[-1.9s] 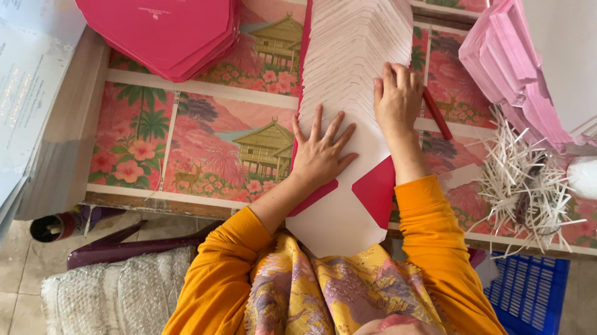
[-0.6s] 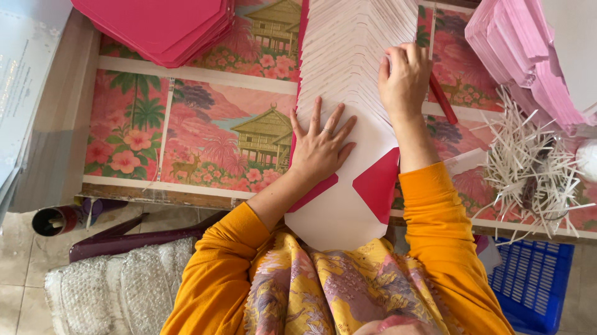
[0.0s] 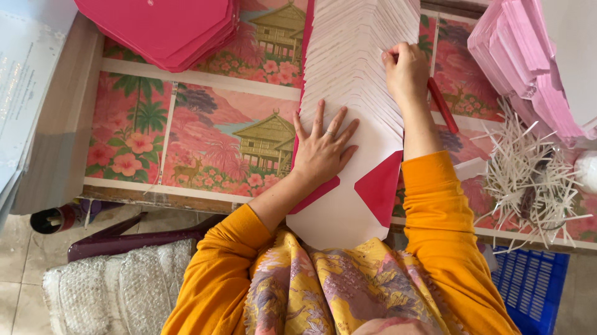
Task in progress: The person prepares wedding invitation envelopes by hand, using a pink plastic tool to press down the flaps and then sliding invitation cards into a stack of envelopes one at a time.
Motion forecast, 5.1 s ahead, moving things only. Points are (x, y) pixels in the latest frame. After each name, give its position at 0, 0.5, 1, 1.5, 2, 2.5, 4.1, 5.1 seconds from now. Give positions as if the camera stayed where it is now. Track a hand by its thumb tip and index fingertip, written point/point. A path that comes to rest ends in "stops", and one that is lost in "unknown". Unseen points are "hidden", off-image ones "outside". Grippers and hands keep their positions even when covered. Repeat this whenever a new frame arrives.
left hand: (358, 147)/(358, 122) (359, 149)/(359, 124) (357, 152)/(355, 123) (357, 156)/(355, 126) (364, 145)/(361, 113) (363, 151)/(359, 119) (366, 116)/(365, 80) (366, 113)/(365, 78)
right hand: (387, 54)/(392, 57) (376, 59)/(385, 48) (377, 56)/(385, 42) (376, 54)/(386, 46) (377, 50)/(386, 38) (377, 51)/(388, 36) unknown

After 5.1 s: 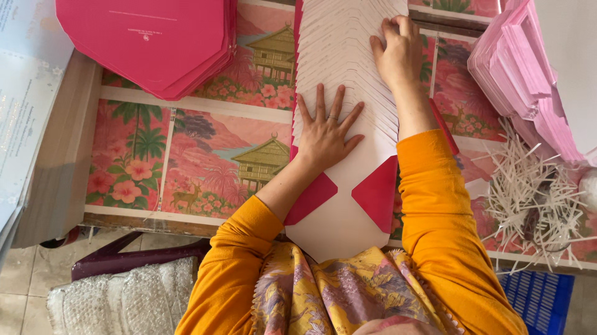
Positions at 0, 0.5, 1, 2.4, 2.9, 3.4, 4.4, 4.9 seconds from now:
right hand: (374, 37)/(383, 21) (376, 32)/(386, 14) (376, 38)/(386, 18) (382, 45)/(391, 21) (381, 45)/(389, 23) (384, 45)/(391, 24) (382, 43)/(394, 21) (378, 45)/(389, 28)

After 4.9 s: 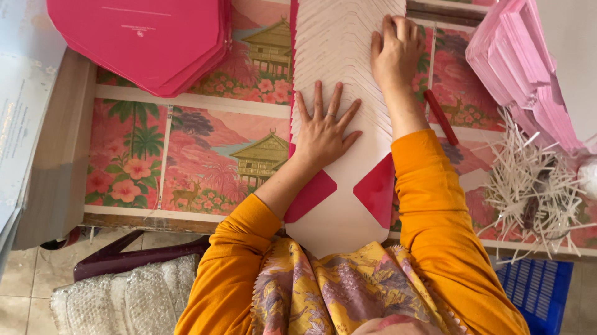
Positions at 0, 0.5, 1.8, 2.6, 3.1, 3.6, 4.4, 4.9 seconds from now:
left hand: (362, 134)/(360, 101) (363, 133)/(360, 100) (362, 144)/(361, 110) (362, 149)/(360, 116) (363, 152)/(361, 118) (363, 153)/(360, 120) stops
right hand: (375, 36)/(385, 19) (373, 20)/outside (369, 13)/(380, 5) (366, 2)/outside (368, 7)/(378, 3) unknown

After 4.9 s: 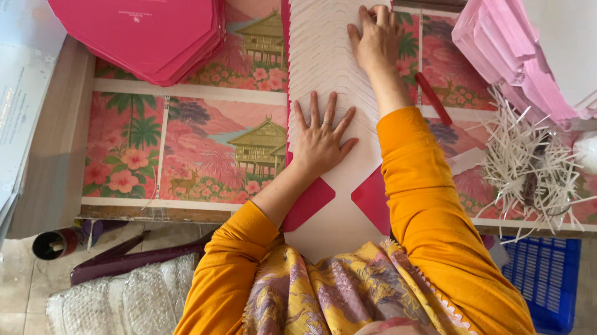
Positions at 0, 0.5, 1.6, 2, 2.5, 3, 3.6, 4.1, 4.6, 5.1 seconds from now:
small dark knife: (529, 186) (529, 186) hidden hidden (359, 132) (328, 126) (451, 94) (389, 108) (335, 128) (328, 105)
thin white tape backing strips: hidden hidden hidden hidden hidden (296, 124) (425, 82) stops
left hand: (359, 139)/(354, 106) (360, 140)/(356, 107) (369, 162)/(343, 155) (365, 190)/(373, 161) (360, 188)/(369, 170) (359, 186)/(360, 177) (362, 190)/(371, 168) (362, 190)/(372, 169) (358, 193)/(367, 174) (362, 192)/(370, 170)
right hand: (350, 27)/(361, 11) (349, 44)/(358, 28) (545, 179)/(594, 158) (530, 162)/(558, 136) (363, 140)/(363, 126) (321, 120)/(301, 101) (443, 103)/(458, 97) (382, 116)/(386, 116) (335, 135)/(329, 106) (324, 107)/(311, 89)

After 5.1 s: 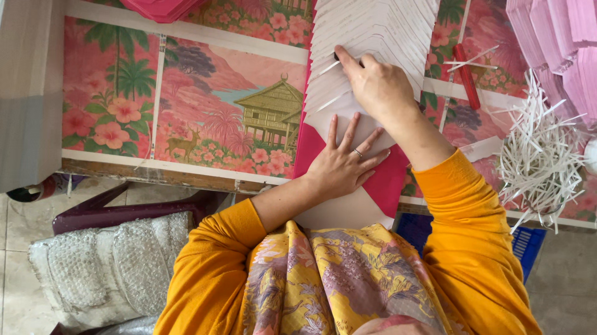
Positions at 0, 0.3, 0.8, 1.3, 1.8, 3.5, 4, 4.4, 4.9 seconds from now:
small dark knife: (359, 71) (370, 65) (374, 46) (377, 27) hidden hidden (457, 38) outside (468, 64)
left hand: (377, 171)/(391, 149) (377, 173)/(389, 152) (381, 157)/(378, 118) (378, 123)/(375, 106) (385, 127)/(390, 88) (375, 128)/(382, 96) (376, 119)/(381, 90) (375, 119)/(379, 90) (377, 116)/(378, 86)
right hand: (350, 72)/(338, 48) (355, 56)/(340, 27) outside/(414, 2) (358, 8)/outside unknown

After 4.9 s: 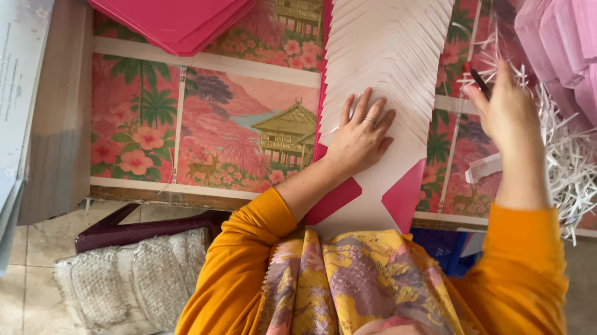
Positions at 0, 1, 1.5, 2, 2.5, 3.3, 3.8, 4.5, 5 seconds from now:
small dark knife: (482, 87) (361, 136) (408, 156) (405, 127) (400, 118) (391, 103) (462, 80) (428, 32) hidden
left hand: (392, 137)/(392, 108) (397, 176)/(403, 162) (377, 153)/(382, 147) (379, 155)/(382, 149) (380, 144)/(387, 135) (375, 119)/(377, 109) (375, 110)/(382, 102) (384, 111)/(386, 78) (383, 115)/(387, 80)
right hand: (470, 84)/(503, 55) (359, 140)/(346, 125) (408, 169)/(409, 140) (402, 133)/(411, 103) (522, 85)/(548, 57) (389, 109)/(385, 80) (449, 81)/(459, 46) (428, 29)/outside unknown

